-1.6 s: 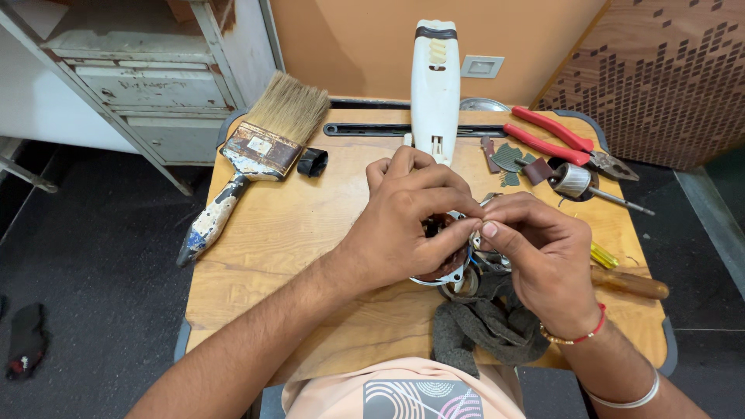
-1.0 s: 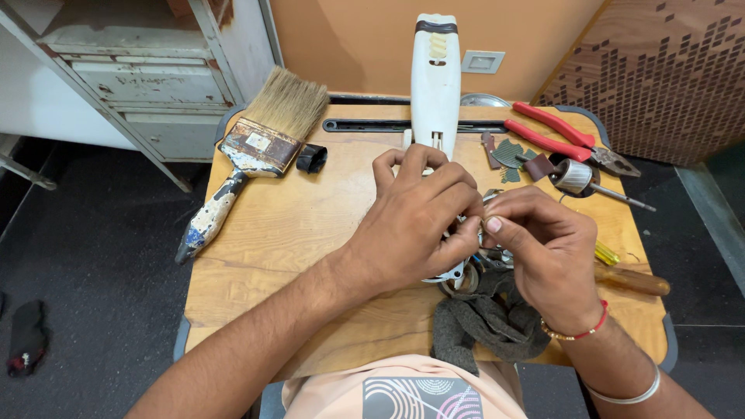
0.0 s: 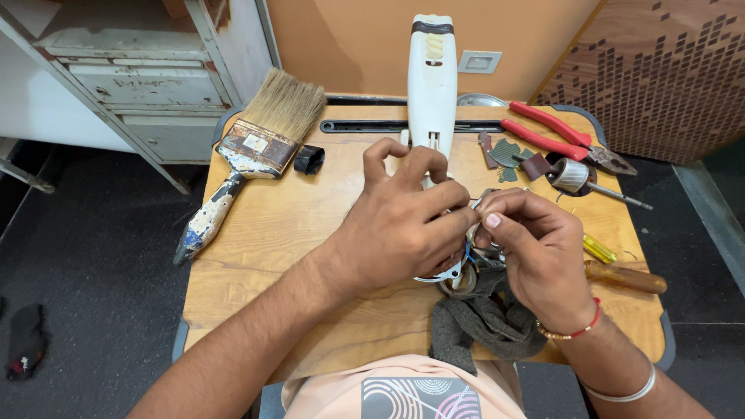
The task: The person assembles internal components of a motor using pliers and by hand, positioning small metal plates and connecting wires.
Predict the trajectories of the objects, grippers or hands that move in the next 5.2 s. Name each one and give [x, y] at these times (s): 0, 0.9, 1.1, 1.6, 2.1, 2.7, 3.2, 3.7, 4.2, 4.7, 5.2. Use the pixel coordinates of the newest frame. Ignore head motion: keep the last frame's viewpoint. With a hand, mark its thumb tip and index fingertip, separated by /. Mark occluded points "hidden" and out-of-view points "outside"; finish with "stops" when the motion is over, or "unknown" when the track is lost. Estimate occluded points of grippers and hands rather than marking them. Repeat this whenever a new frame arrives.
thin motor lead wire: [478, 212] [481, 211] [475, 213] [474, 211] [478, 216] [467, 217] [473, 228] [470, 240] [471, 244] [469, 247] [450, 259]
left hand: [464, 236]/[465, 219] [472, 236]/[466, 221] [467, 232]/[468, 214] [466, 233]/[461, 223] [464, 234]/[466, 223] [463, 225]/[455, 212] [470, 240]/[464, 225] [391, 281]/[391, 251] [426, 299]/[435, 275] [441, 285]/[444, 272] [427, 274]/[425, 267]
right hand: [494, 220]/[487, 216] [498, 216]/[493, 215] [530, 200]/[523, 194] [484, 229]/[480, 205] [489, 228]/[493, 220] [484, 252]/[510, 236] [475, 242]/[478, 230] [479, 240]/[481, 238] [481, 247]/[485, 243] [480, 252]/[480, 247] [466, 265]/[460, 262]

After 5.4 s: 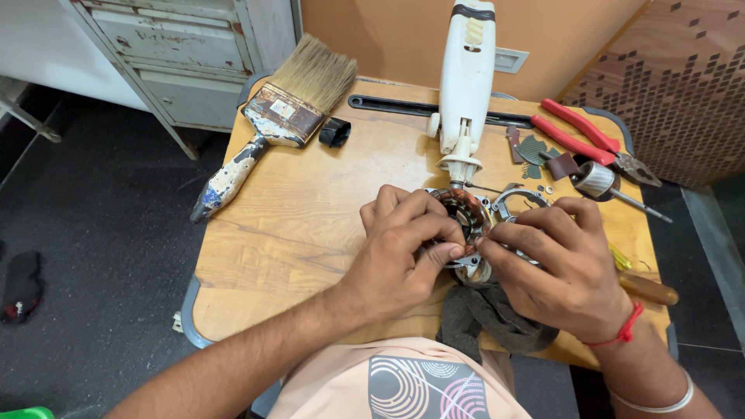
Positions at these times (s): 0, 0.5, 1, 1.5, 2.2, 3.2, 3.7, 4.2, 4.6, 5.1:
left hand: [457, 253]/[457, 249] [459, 259]/[462, 252] [461, 260]/[462, 252] [462, 265]/[466, 253] [449, 279]/[463, 251] [460, 267]/[453, 249] [452, 264]/[473, 261] [461, 262]/[471, 240] [453, 270]/[469, 237] [472, 265]/[458, 244]
right hand: [498, 255]/[485, 245] [502, 267]/[480, 256] [489, 263]/[479, 249] [483, 264]/[484, 251] [479, 259]/[479, 246] [480, 256]/[480, 248] stops

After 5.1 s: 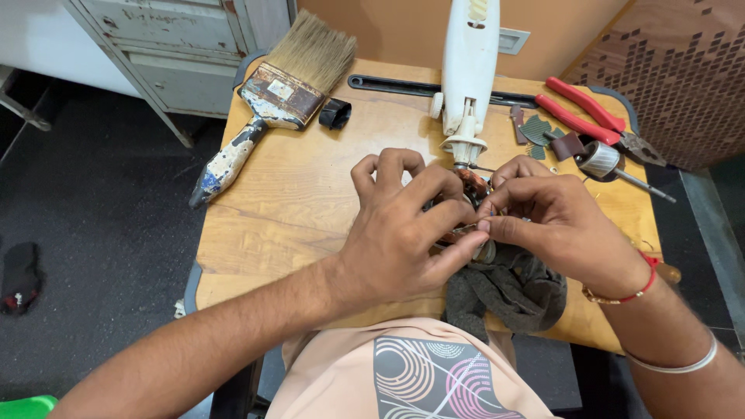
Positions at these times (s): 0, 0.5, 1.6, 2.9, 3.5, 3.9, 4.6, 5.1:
thin motor lead wire: [476, 225] [472, 224] [476, 222] [483, 216] [493, 211] [487, 211] [486, 211] [481, 211]
left hand: [480, 241]/[466, 220] [470, 239]/[463, 222] [469, 240]/[464, 225] [466, 232]/[473, 219] [479, 230]/[485, 212] [476, 223]/[475, 209] [479, 229]/[478, 211] [471, 221]/[472, 209]
right hand: [485, 229]/[483, 224] [483, 226]/[482, 215] [491, 219]/[503, 199] [492, 218]/[501, 209] stops

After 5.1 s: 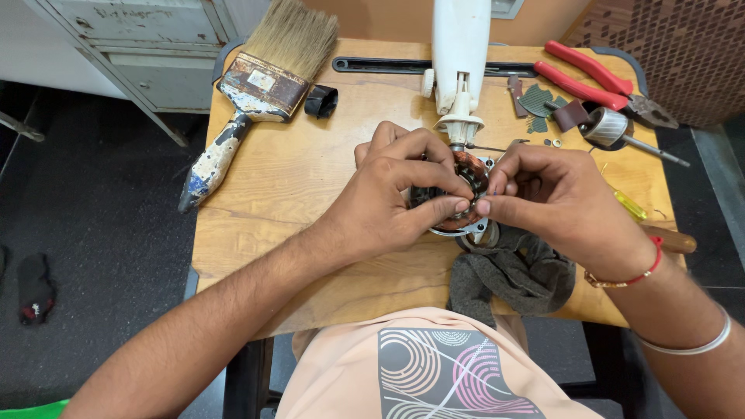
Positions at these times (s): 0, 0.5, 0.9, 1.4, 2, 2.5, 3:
left hand: [464, 213]/[465, 201] [459, 208]/[458, 199] [459, 205]/[458, 196] [459, 204]/[458, 197] [458, 204]/[456, 199] [459, 206]/[458, 199] [468, 232]/[460, 191]
right hand: [484, 209]/[493, 197] [510, 206]/[504, 199] [502, 203]/[503, 189] [482, 201]/[486, 188] [486, 212]/[489, 181] [484, 208]/[486, 194] [491, 208]/[492, 198]

